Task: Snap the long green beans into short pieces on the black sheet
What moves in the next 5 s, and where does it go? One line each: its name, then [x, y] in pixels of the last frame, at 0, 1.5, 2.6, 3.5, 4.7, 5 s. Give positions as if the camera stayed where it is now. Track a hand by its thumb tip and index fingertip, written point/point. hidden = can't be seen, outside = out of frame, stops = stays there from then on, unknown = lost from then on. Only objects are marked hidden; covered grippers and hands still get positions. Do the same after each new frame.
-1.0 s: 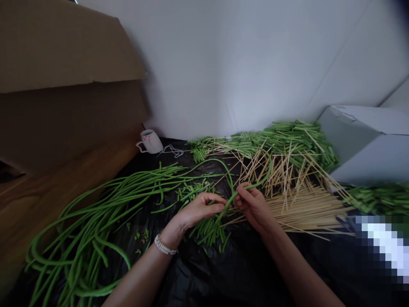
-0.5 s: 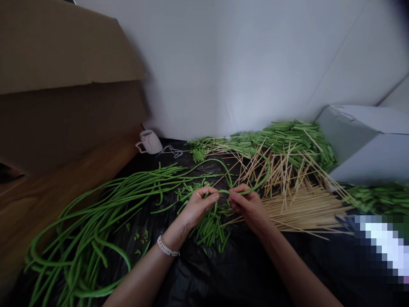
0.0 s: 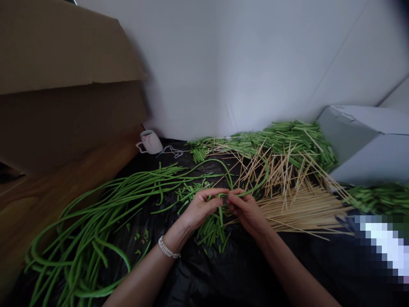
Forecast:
long green bean: [259, 186] [248, 178] [255, 184] [252, 185] [246, 178] [253, 191]
left hand: [224, 201]/[228, 192] [225, 202]/[230, 207] [213, 190]/[218, 184] [219, 191]/[222, 196] [228, 202]/[224, 205] [220, 191]/[217, 198]
right hand: [230, 196]/[229, 197] [238, 189]/[237, 190] [226, 199]/[224, 195] [224, 199]/[222, 199] [233, 192]/[232, 192] [228, 196]/[229, 195]

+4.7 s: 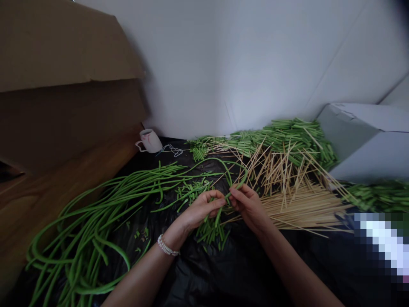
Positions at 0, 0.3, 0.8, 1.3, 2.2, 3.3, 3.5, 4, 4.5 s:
long green bean: [245, 177] [252, 189] [251, 189] [249, 190] [243, 190] [246, 189] [244, 191] [242, 190] [241, 186]
handful of short green bean pieces: [210, 211] [212, 206] [212, 207] [215, 204] [211, 212] [208, 209] [206, 208] [207, 208] [210, 218]
left hand: [227, 200]/[223, 203] [219, 189]/[216, 196] [217, 190]/[222, 189] [217, 189]/[219, 191] [224, 196]/[223, 195] [217, 189]/[217, 195] [215, 188]/[215, 191] [216, 188]/[216, 193] [226, 198]/[223, 209]
right hand: [232, 190]/[232, 190] [228, 194]/[229, 193] [227, 195]/[227, 193] [225, 197]/[226, 195] [226, 194]/[227, 196] [230, 195]/[228, 192] [223, 200]/[222, 196] [235, 188]/[232, 194] [228, 195]/[229, 202]

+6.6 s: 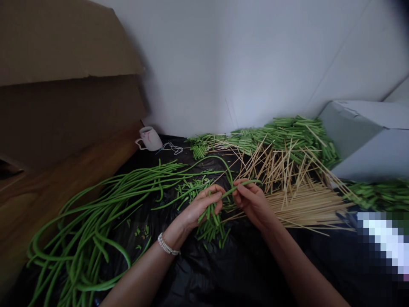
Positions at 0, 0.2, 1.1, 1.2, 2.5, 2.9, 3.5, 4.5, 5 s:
long green bean: [242, 184] [239, 187] [243, 194] [243, 195] [238, 202] [243, 183] [237, 178] [237, 190] [229, 198]
handful of short green bean pieces: [210, 211] [210, 216] [212, 205] [210, 205] [213, 207] [211, 211] [213, 217] [213, 208] [205, 199]
left hand: [223, 193]/[225, 197] [224, 195]/[225, 210] [218, 187]/[214, 196] [217, 187]/[214, 195] [219, 186]/[216, 194] [221, 189]/[218, 203] [229, 200]/[225, 207] [223, 191]/[220, 200] [210, 180]/[211, 189]
right hand: [237, 186]/[235, 186] [237, 187]/[235, 191] [226, 195]/[225, 190] [225, 196]/[224, 190] [219, 201]/[217, 193] [238, 183]/[235, 192] [233, 187]/[231, 191] [231, 190]/[233, 192] [220, 198]/[224, 200]

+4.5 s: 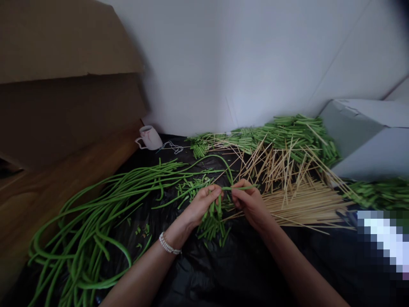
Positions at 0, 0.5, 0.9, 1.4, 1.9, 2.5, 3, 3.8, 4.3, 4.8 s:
long green bean: [238, 188] [230, 197] [233, 192] [231, 196] [224, 189] [223, 196] [223, 197] hidden hidden hidden
handful of short green bean pieces: [213, 207] [206, 198] [213, 211] [215, 218] [215, 205] [213, 209] [213, 211] [202, 202] [203, 206] hidden
left hand: [223, 190]/[220, 198] [210, 179]/[211, 187] [225, 194]/[223, 193] [231, 201]/[228, 206] [219, 184]/[218, 194] [223, 189]/[221, 199] [225, 191]/[221, 205] [212, 180]/[211, 191] [207, 189]/[206, 193] [217, 190]/[215, 190]
right hand: [231, 189]/[234, 191] [221, 197]/[224, 199] [230, 190]/[232, 190] [228, 192]/[231, 197] [227, 191]/[230, 194] [226, 196]/[219, 195] [227, 199]/[223, 205] [255, 174]/[255, 173] [235, 190]/[237, 189] [237, 191]/[236, 190]

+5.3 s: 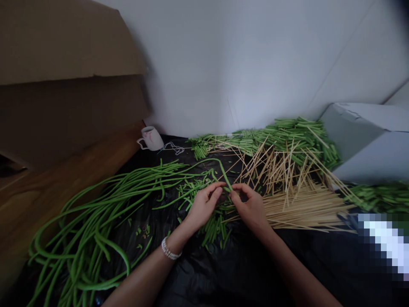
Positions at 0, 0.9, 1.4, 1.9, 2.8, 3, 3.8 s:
long green bean: [219, 160] [240, 192] [240, 190] [239, 186] [234, 194] [234, 194] [235, 184]
left hand: [222, 189]/[227, 185] [227, 192]/[230, 197] [228, 195]/[229, 204] [231, 201]/[228, 209] [209, 176]/[212, 187] [223, 187]/[220, 194] [233, 201]/[227, 213]
right hand: [232, 191]/[231, 190] [242, 183]/[242, 184] [246, 179]/[244, 180] [232, 191]/[230, 190] [222, 202]/[221, 198] [222, 202]/[220, 199] [230, 193]/[234, 204]

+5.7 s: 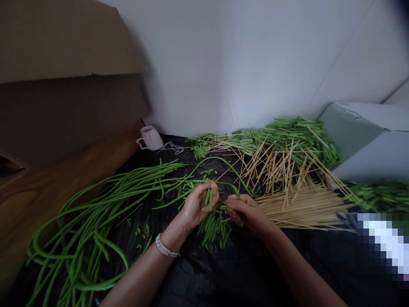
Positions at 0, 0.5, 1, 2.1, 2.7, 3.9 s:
long green bean: [234, 189] [224, 195] [213, 181] [212, 186] [219, 193] [242, 200]
left hand: [214, 183]/[216, 196] [224, 191]/[221, 200] [218, 184]/[212, 190] [222, 187]/[218, 190] [224, 192]/[222, 197] [209, 177]/[210, 192]
right hand: [226, 201]/[235, 216] [216, 222]/[226, 239] [220, 200]/[221, 203] [227, 203]/[225, 208] [232, 196]/[237, 205] [215, 205]/[215, 206]

